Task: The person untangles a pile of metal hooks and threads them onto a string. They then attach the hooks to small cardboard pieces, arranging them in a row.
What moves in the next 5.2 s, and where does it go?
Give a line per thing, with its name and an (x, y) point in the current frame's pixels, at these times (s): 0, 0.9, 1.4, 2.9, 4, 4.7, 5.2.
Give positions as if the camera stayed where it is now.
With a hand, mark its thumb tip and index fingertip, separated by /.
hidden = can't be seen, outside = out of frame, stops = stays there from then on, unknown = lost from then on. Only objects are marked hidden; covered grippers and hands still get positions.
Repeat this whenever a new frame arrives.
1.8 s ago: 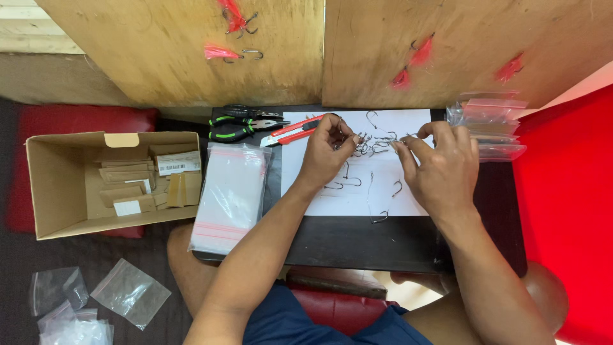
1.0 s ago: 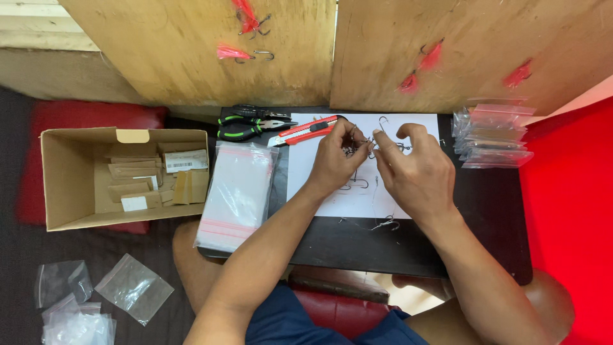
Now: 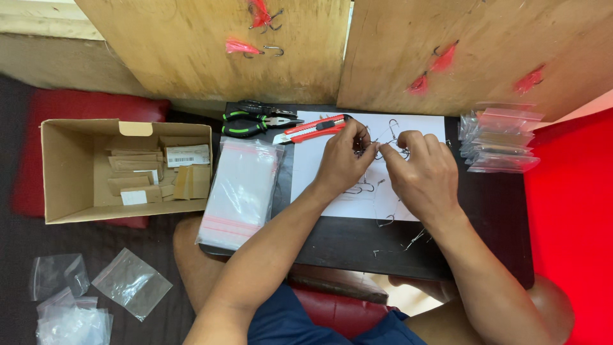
left hand: (375, 145)/(365, 142) (358, 131)/(349, 131) (365, 138)/(358, 136) (365, 132)/(351, 133) (367, 134)/(353, 137) (369, 132)/(354, 132) (368, 132)/(352, 131)
right hand: (397, 147)/(387, 149) (406, 143)/(405, 136) (403, 137)/(401, 141) (377, 148)/(383, 151) (389, 148)/(384, 139) (384, 147)/(383, 140) (389, 145)/(386, 140)

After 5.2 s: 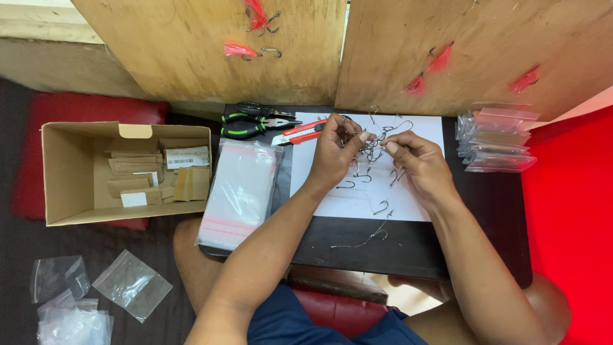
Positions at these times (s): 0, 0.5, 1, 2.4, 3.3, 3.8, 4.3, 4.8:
left hand: (366, 133)/(351, 132) (369, 136)/(353, 133) (360, 127)/(345, 128) (380, 159)/(368, 148) (373, 149)/(364, 145) stops
right hand: (388, 146)/(384, 141) (391, 147)/(387, 145) (391, 146)/(386, 154) (387, 150)/(387, 152) (387, 148)/(387, 150) (382, 147)/(383, 147) (385, 151)/(380, 150) (387, 151)/(384, 152)

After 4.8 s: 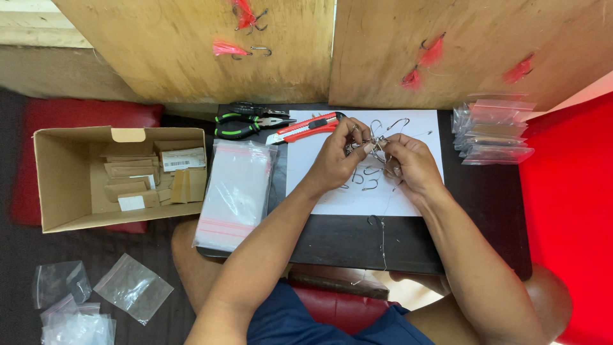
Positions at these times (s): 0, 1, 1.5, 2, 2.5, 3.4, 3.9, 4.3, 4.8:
tangled bunch of metal fishing hooks: (374, 149) (373, 151) (369, 148) (361, 139) (364, 139) (365, 142) (363, 143) (357, 134) (375, 140)
clear fishing line with tied hooks: hidden hidden hidden hidden (416, 194) (386, 205) (391, 190) (401, 184) (428, 191)
left hand: (369, 145)/(357, 142) (370, 145)/(356, 147) (364, 137)/(352, 142) (351, 125)/(342, 133) (358, 130)/(349, 136) (360, 134)/(351, 134) (362, 133)/(351, 133) (348, 124)/(344, 124) (376, 149)/(372, 146)
right hand: (382, 146)/(379, 147) (376, 147)/(375, 150) (382, 151)/(374, 146) (397, 145)/(393, 139) (406, 127)/(398, 139) (381, 148)/(381, 140) (380, 154)/(377, 145) (413, 138)/(413, 131) (466, 126)/(467, 124)

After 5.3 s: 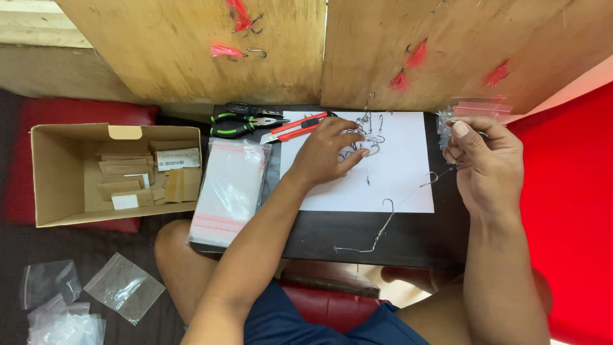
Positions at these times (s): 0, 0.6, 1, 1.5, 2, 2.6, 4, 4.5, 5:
clear fishing line with tied hooks: (414, 190) (392, 185) (381, 191) (368, 210) (353, 194) (338, 213) (342, 206) (340, 202) (335, 209)
left hand: (367, 152)/(364, 139) (406, 169)/(398, 140) (387, 180)/(394, 179) (353, 223)/(370, 180) (358, 187)/(370, 188) (351, 197)/(364, 204) (358, 203)/(365, 189) (350, 186)/(356, 192) (346, 185)/(355, 194)
right hand: (457, 124)/(456, 125) (436, 130)/(429, 125) (422, 141)/(422, 137) (404, 166)/(398, 163) (389, 166)/(387, 168) (378, 168)/(376, 171) (377, 166)/(377, 168) (382, 160)/(377, 162) (387, 155)/(382, 157)

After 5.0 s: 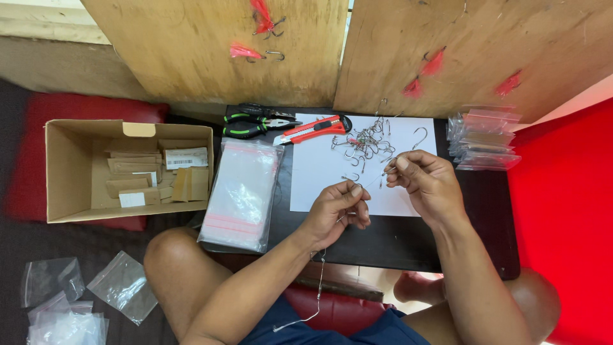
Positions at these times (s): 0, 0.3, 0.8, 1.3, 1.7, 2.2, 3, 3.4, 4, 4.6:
clear fishing line with tied hooks: (347, 211) (347, 213) (349, 212) (352, 212) (352, 210) (355, 206) (357, 206) (365, 192) (352, 184) (379, 190)
left hand: (359, 188)/(366, 197) (361, 191)/(367, 200) (362, 195)/(368, 203) (364, 200)/(369, 208) (362, 198)/(367, 207) (361, 199)/(367, 207) (360, 203)/(368, 210) (343, 198)/(348, 203) (332, 175)/(345, 159) (376, 188)/(373, 188)
right hand: (399, 160)/(394, 162) (395, 164)/(392, 165) (411, 151)/(405, 155) (422, 145)/(418, 148) (432, 146)/(425, 149) (437, 146)/(429, 151) (444, 151)/(435, 155) (444, 179)/(451, 174) (413, 187)/(405, 198) (394, 195)/(383, 189)

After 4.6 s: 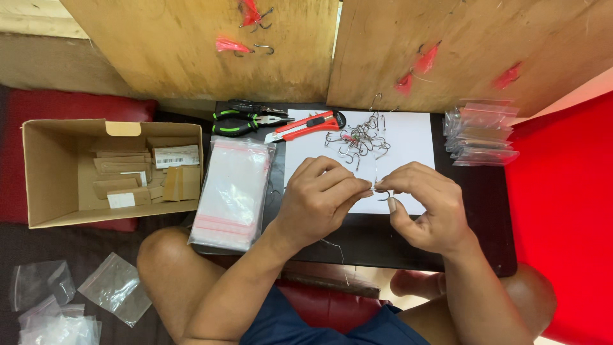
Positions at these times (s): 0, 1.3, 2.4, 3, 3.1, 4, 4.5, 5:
clear fishing line with tied hooks: (374, 191) (373, 186) (377, 183) (370, 185) (372, 184) (378, 218) (378, 218) (375, 207)
left hand: (370, 189)/(367, 188) (366, 181)/(368, 184) (355, 186)/(357, 194) (360, 208)/(367, 189) (360, 198)/(364, 192) (365, 215)/(358, 221) (366, 213)/(364, 213) (375, 224)/(384, 187)
right hand: (388, 196)/(377, 189) (381, 186)/(375, 186) (441, 156)/(439, 154) (404, 181)/(399, 178) (403, 187)/(397, 176) (402, 218)/(401, 221) (399, 222)/(400, 225) (390, 214)/(382, 217)

